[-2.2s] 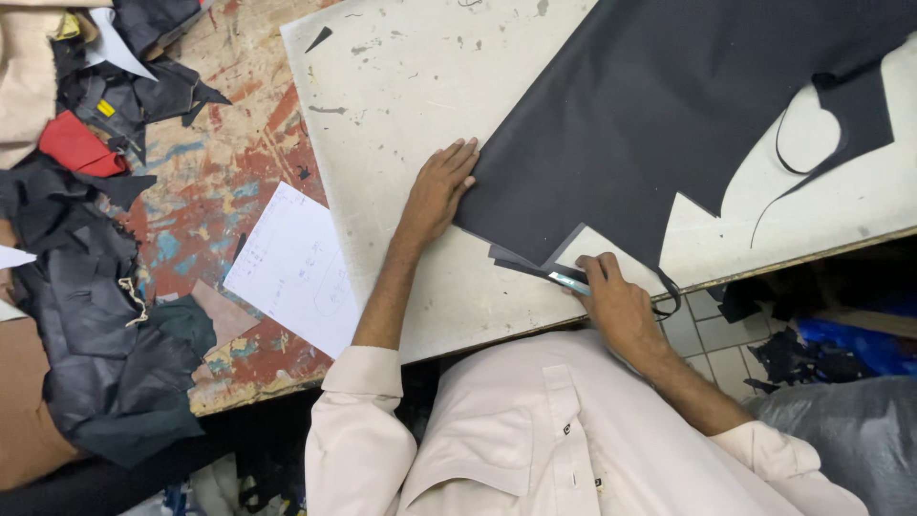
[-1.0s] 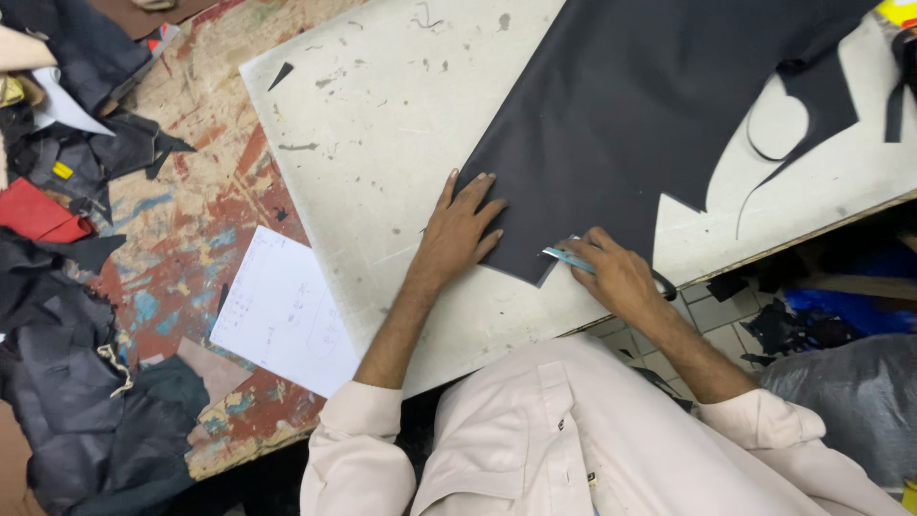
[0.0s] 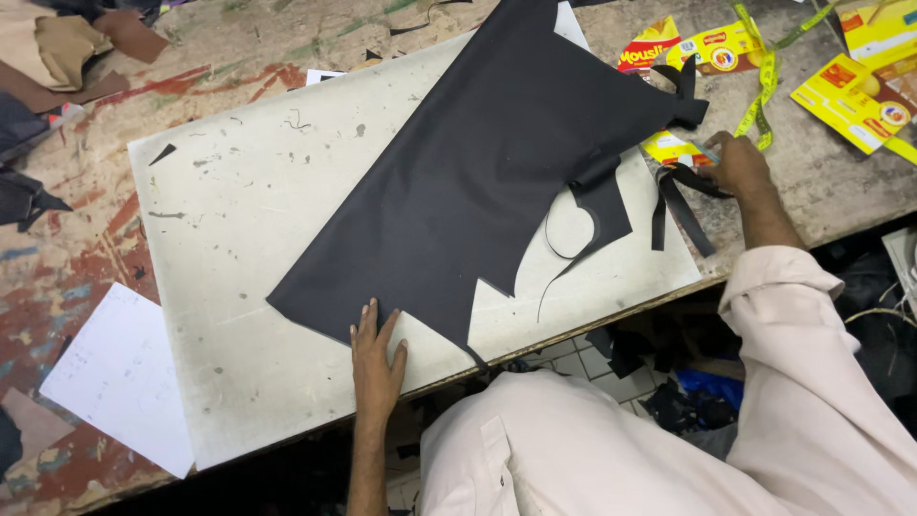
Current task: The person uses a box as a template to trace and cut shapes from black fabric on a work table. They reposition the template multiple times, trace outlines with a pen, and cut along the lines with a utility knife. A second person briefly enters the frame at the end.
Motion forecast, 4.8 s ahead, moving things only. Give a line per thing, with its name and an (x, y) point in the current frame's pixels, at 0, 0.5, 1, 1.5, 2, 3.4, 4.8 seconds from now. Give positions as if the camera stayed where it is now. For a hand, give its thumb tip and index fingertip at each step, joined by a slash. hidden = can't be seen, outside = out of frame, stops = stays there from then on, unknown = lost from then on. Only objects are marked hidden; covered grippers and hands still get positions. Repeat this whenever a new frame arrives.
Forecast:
light blue utility knife: (709, 161) (820, 95) outside (679, 222) (477, 286) (393, 282) (394, 277)
curved cardboard template: (662, 140) (726, 124) (751, 229) (617, 278) (424, 314) (348, 294) (347, 294)
left hand: (402, 340)/(395, 311) (466, 306)/(469, 291) (674, 261)/(683, 242) (543, 298)/(564, 273) (366, 325)/(354, 304) (275, 292)/(275, 282) (360, 299)/(369, 259)
right hand: (683, 171)/(702, 132) (783, 116)/(808, 92) (890, 175)/(893, 152) (672, 238)/(657, 238) (467, 298)/(464, 279) (378, 292)/(384, 268) (391, 281)/(383, 262)

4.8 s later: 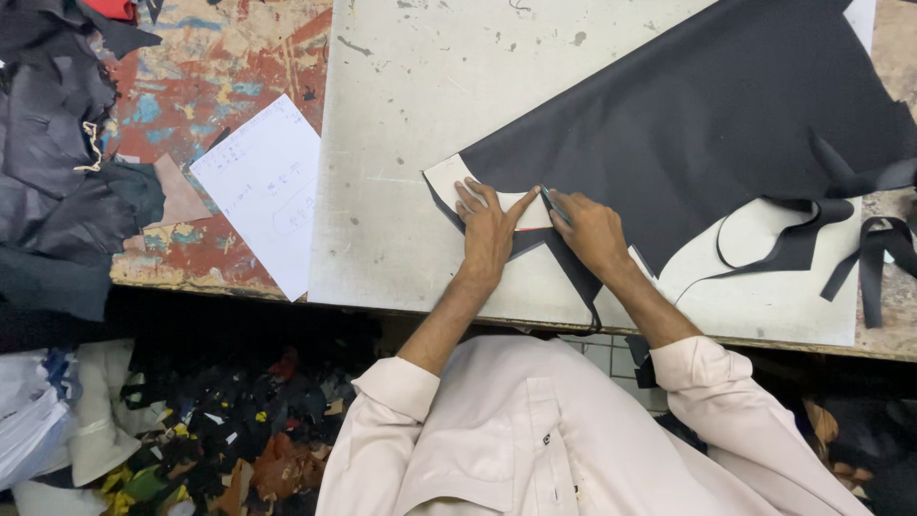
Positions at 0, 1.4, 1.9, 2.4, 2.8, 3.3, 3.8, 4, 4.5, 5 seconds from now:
light blue utility knife: (557, 209) (475, 161) (498, 178) (550, 183) (572, 179) (569, 185) (442, 189) (423, 178) (474, 211) (546, 217)
curved cardboard template: (480, 204) (504, 201) stops
left hand: (504, 215)/(534, 181) (501, 217)/(458, 166) (510, 215)/(466, 162) (515, 212)/(482, 155) (513, 210)/(502, 156) (500, 201)/(495, 135) (512, 186)/(517, 118) (518, 187)/(524, 118) (523, 188)/(528, 115) (500, 177)/(523, 101)
right hand: (553, 213)/(553, 190) (472, 165)/(466, 147) (499, 185)/(485, 165) (563, 193)/(541, 183) (598, 181)/(567, 176) (593, 191)/(567, 179) (446, 201)/(447, 194) (429, 187)/(428, 179) (473, 218)/(465, 198) (552, 224)/(534, 214)

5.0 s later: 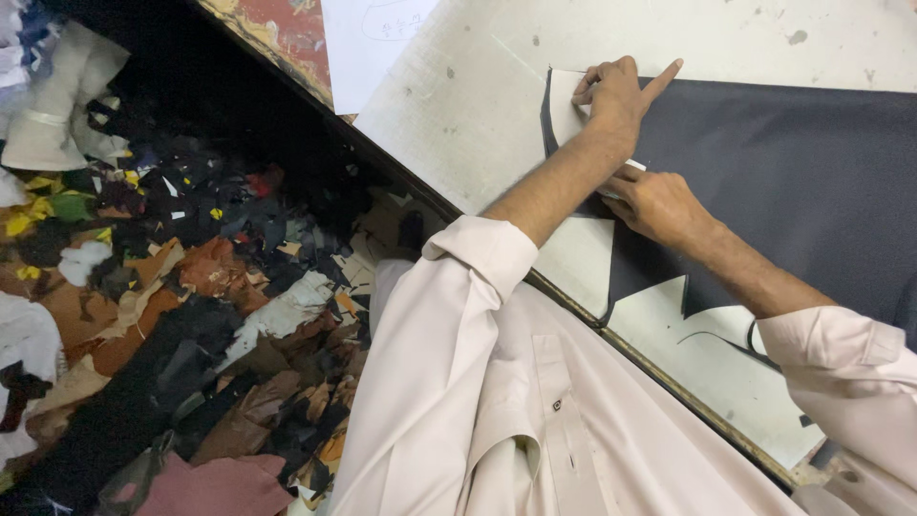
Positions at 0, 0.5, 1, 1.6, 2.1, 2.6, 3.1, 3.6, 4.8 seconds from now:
large black fabric sheet: (817, 193) (817, 193) (817, 193) (817, 193) (817, 193) (817, 193) (817, 193) (817, 193) outside
light blue utility knife: (609, 193) (656, 213) (608, 252) (585, 172) (636, 204) (569, 263) (736, 407) outside outside
curved cardboard template: (569, 115) (569, 115) (551, 174) (452, 121) stops
curved black fabric cutout: hidden hidden (584, 132) (556, 118) (537, 28) (543, 232) (730, 368) outside hidden
pointed black fabric offcut: hidden hidden (560, 247) (554, 228) (554, 228) (554, 228) (554, 228) (554, 228) hidden
left hand: (592, 126)/(673, 61) (593, 122)/(668, 52) (526, 117)/(587, 61) (535, 89)/outside (477, 41)/outside (536, 205)/(569, 199) (754, 324)/(769, 320) (760, 277)/(776, 252) outside
right hand: (609, 204)/(600, 183) (684, 227)/(660, 212) (622, 261)/(616, 241) (571, 172)/(588, 162) (613, 191)/(634, 183) (538, 248)/(561, 215) (724, 400)/(732, 375) outside outside

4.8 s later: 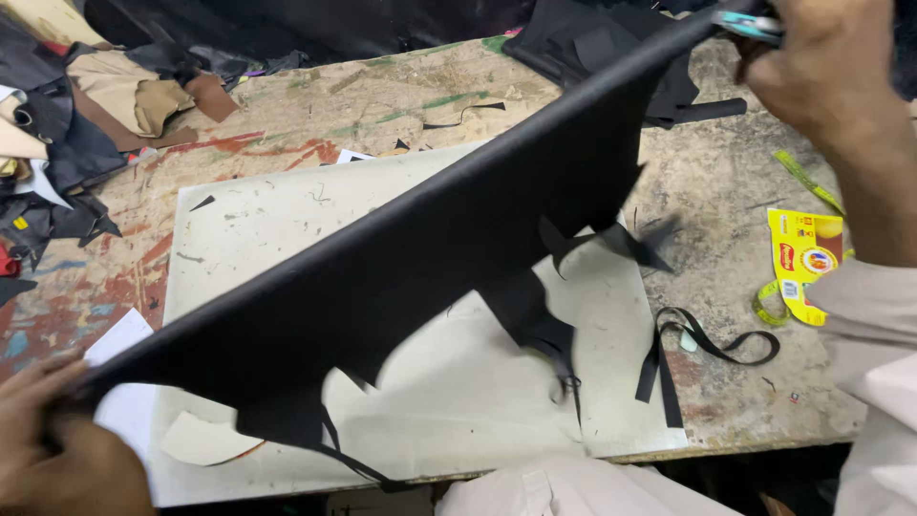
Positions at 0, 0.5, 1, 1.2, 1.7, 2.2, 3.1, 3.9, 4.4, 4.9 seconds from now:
large black fabric sheet: (430, 236) (355, 420) (306, 287) (301, 276) (321, 285) (312, 291) stops
light blue utility knife: (748, 24) (574, 129) (471, 192) (482, 298) (488, 413) (483, 420) (470, 444) (486, 450) (538, 474) (497, 354)
right hand: (746, 38)/(743, 15) (640, 254)/(660, 206) (461, 216)/(462, 171) (470, 315)/(486, 297) (483, 415)/(493, 389) (476, 426)/(479, 398) (469, 453)/(473, 411) (479, 455)/(492, 416) (518, 479)/(535, 474) (519, 362)/(514, 352)

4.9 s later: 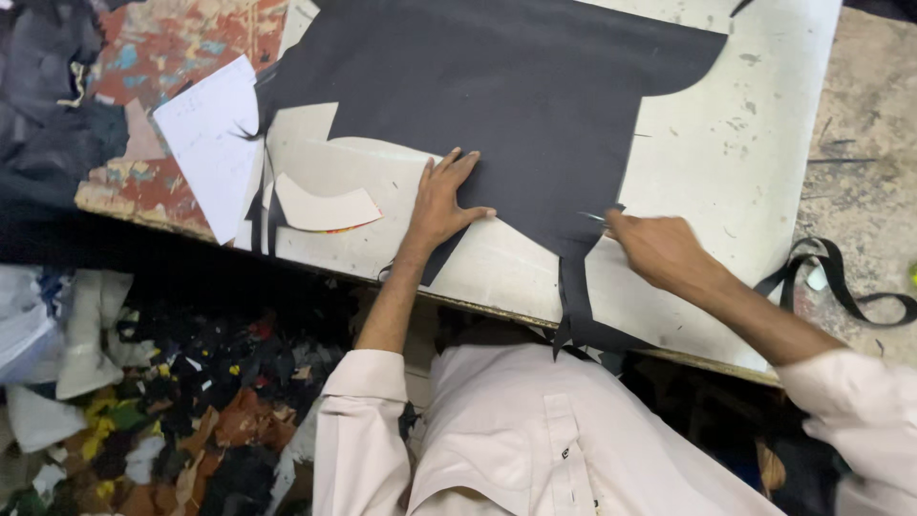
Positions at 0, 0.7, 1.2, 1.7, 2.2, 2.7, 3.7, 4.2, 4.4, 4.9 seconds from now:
light blue utility knife: (602, 219) (482, 188) (491, 196) (670, 270) (588, 278) (605, 206) hidden hidden hidden (668, 149)
left hand: (493, 217)/(475, 155) (510, 202)/(449, 129) (501, 204)/(454, 135) (491, 197)/(459, 135) (465, 189)/(464, 144) (589, 198)/(602, 168) (619, 162)/(611, 139) unknown
right hand: (624, 233)/(621, 223) (486, 196)/(500, 189) (503, 200)/(516, 197) (694, 276)/(702, 283) (595, 295)/(602, 289) (600, 211)/(602, 230) unknown

